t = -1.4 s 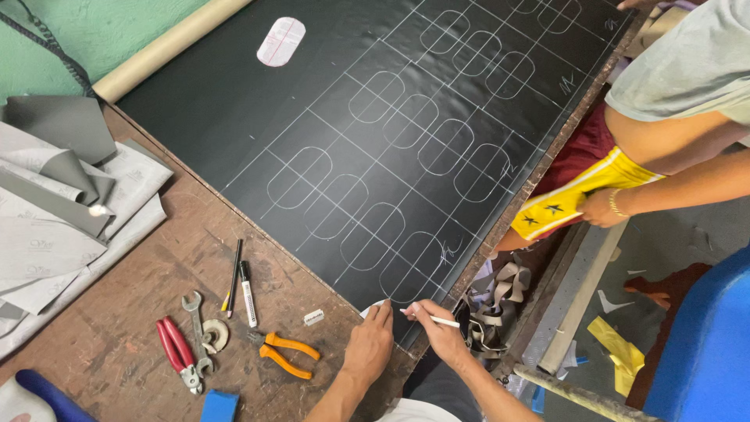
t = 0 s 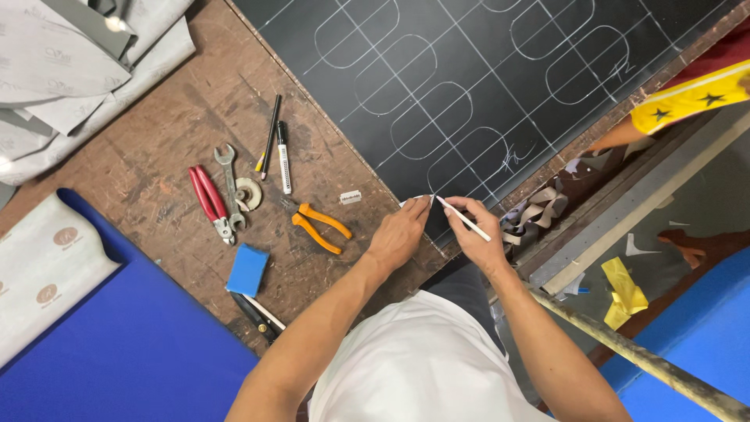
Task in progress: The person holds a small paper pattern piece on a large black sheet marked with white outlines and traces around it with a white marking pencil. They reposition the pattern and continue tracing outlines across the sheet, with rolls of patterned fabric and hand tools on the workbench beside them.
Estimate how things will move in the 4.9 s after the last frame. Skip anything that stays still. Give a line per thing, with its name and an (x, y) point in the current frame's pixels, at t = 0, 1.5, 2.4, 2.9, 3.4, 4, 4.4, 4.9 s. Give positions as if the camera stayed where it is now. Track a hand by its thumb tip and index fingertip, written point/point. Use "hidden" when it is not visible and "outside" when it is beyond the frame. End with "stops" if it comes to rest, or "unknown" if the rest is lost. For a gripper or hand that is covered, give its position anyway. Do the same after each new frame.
white marking pencil: (463, 218) (455, 235) (452, 256) (434, 187) (447, 183) (465, 186) (431, 185) (464, 165)
left hand: (416, 225)/(427, 201) (418, 222)/(424, 200) (420, 230)/(420, 214) (448, 242)/(421, 216) (449, 240)/(418, 216) (448, 242)/(418, 211) (448, 242)/(418, 219) (431, 228)/(420, 196)
right hand: (447, 212)/(447, 200) (438, 228)/(436, 214) (433, 246)/(432, 233) (414, 198)/(409, 192) (429, 195)/(424, 188) (445, 195)/(441, 188) (414, 201)/(408, 195) (443, 164)/(435, 159)

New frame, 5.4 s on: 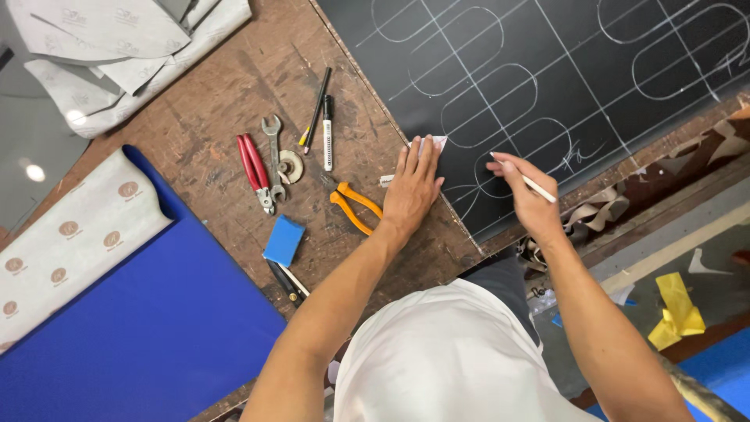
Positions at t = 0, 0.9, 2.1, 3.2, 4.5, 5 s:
white marking pencil: (525, 179) (515, 176) (465, 161) (471, 156) (472, 156) (469, 125)
left hand: (443, 180)/(435, 142) (436, 175)/(434, 140) (404, 192)/(421, 159) (430, 179)/(426, 151) (402, 180)/(422, 142) (432, 178)/(429, 151)
right hand: (507, 164)/(496, 155) (495, 162)/(485, 153) (447, 156)/(439, 139) (453, 150)/(446, 131) (454, 152)/(445, 136) (446, 122)/(435, 118)

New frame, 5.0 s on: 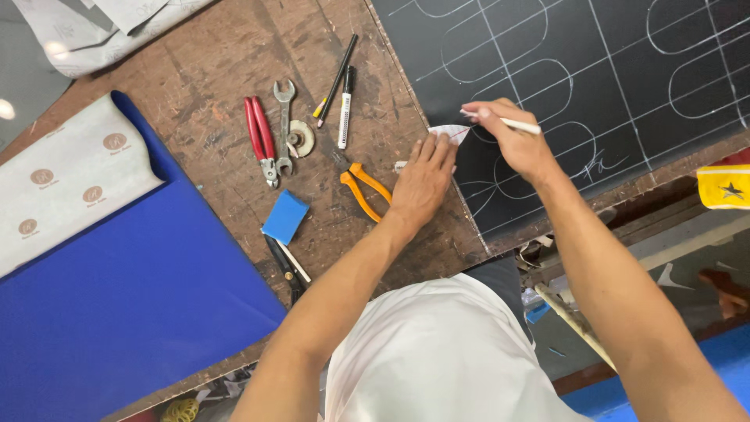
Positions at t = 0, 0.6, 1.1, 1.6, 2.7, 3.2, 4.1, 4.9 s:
white marking pencil: (504, 121) (468, 110) (508, 119) (467, 114) (511, 127) (509, 136) (496, 154) (475, 191)
left hand: (452, 170)/(452, 141) (447, 172)/(452, 143) (446, 174)/(451, 144) (445, 174)/(451, 143) (447, 172)/(457, 135) (441, 161)/(456, 135) stops
right hand: (481, 114)/(468, 108) (447, 123)/(443, 118) (484, 127)/(482, 122) (447, 127)/(440, 119) (489, 131)/(485, 125) (488, 135)/(484, 125) (480, 146)/(479, 129) (462, 180)/(463, 164)

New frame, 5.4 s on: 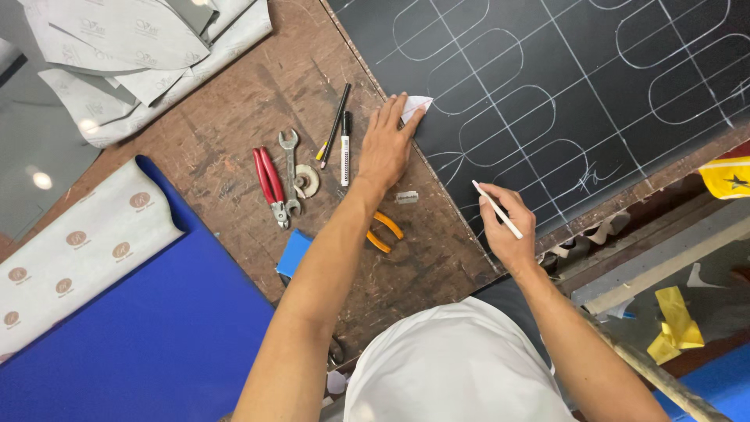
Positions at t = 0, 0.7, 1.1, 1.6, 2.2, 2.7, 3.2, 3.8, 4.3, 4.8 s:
white marking pencil: (497, 210) (497, 203) (497, 202) (497, 202) (497, 202) (499, 203) (500, 205) (505, 209) (529, 215) outside
left hand: (406, 136)/(422, 106) (407, 136)/(421, 108) (407, 137)/(422, 108) (405, 137)/(422, 108) (402, 139)/(423, 108) (404, 139)/(423, 109) (403, 139)/(423, 109) (419, 133)/(422, 113) (423, 132)/(425, 112) (429, 131)/(421, 111)
right hand: (484, 199)/(483, 184) (482, 193)/(483, 179) (483, 193)/(483, 178) (482, 192)/(483, 178) (482, 193)/(482, 179) (485, 193)/(486, 178) (485, 196)/(487, 180) (489, 201)/(489, 183) (509, 215)/(501, 203) (610, 14)/(599, 14)

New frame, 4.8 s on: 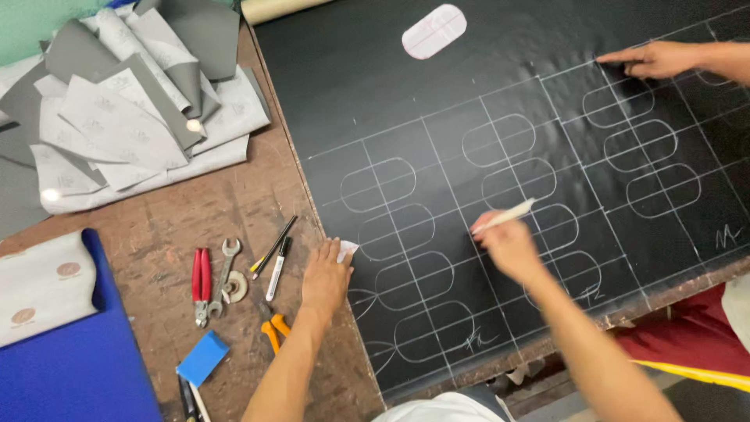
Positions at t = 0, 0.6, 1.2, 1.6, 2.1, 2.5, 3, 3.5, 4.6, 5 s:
white marking pencil: (504, 217) (491, 291) (557, 325) (562, 312) (714, 241) (456, 292) (392, 277) (401, 316) (377, 278) (366, 272)
left hand: (351, 270)/(349, 251) (354, 270)/(350, 250) (355, 271)/(351, 251) (354, 270)/(349, 252) (355, 271)/(351, 251) (349, 269)/(353, 251) (341, 271)/(349, 255) (382, 248)/(389, 235) (330, 272)/(345, 255) (327, 276)/(343, 254)
right hand: (483, 227)/(477, 225) (489, 315)/(485, 311) (545, 340)/(538, 343) (557, 332)/(552, 333) (707, 238)/(688, 243) (455, 317)/(446, 316) (375, 265)/(366, 258) (389, 302)/(387, 291) (365, 267)/(356, 257) (357, 265)/(346, 251)

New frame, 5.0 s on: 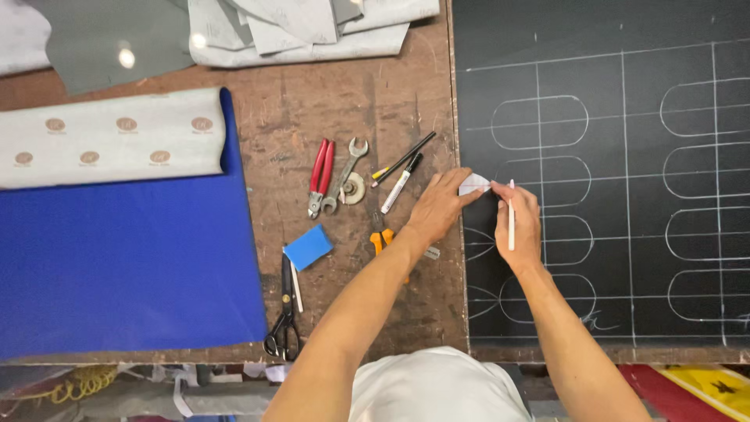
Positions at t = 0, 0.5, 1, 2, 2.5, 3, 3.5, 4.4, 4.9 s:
white marking pencil: (511, 216) (497, 216) (490, 217) (477, 225) (478, 224) (484, 221) (550, 160) (519, 176) (530, 187)
left hand: (454, 207)/(481, 189) (465, 207)/(479, 161) (462, 204)/(477, 190) (465, 206)/(479, 166) (436, 212)/(452, 187) (461, 212)/(474, 187) (477, 216)/(484, 186) stops
right hand: (500, 205)/(496, 186) (499, 206)/(496, 192) (492, 209)/(495, 204) (479, 222)/(481, 210) (480, 219)/(481, 196) (481, 218)/(480, 199) (525, 169)/(517, 165) (492, 179)/(492, 176) (504, 187)/(507, 184)

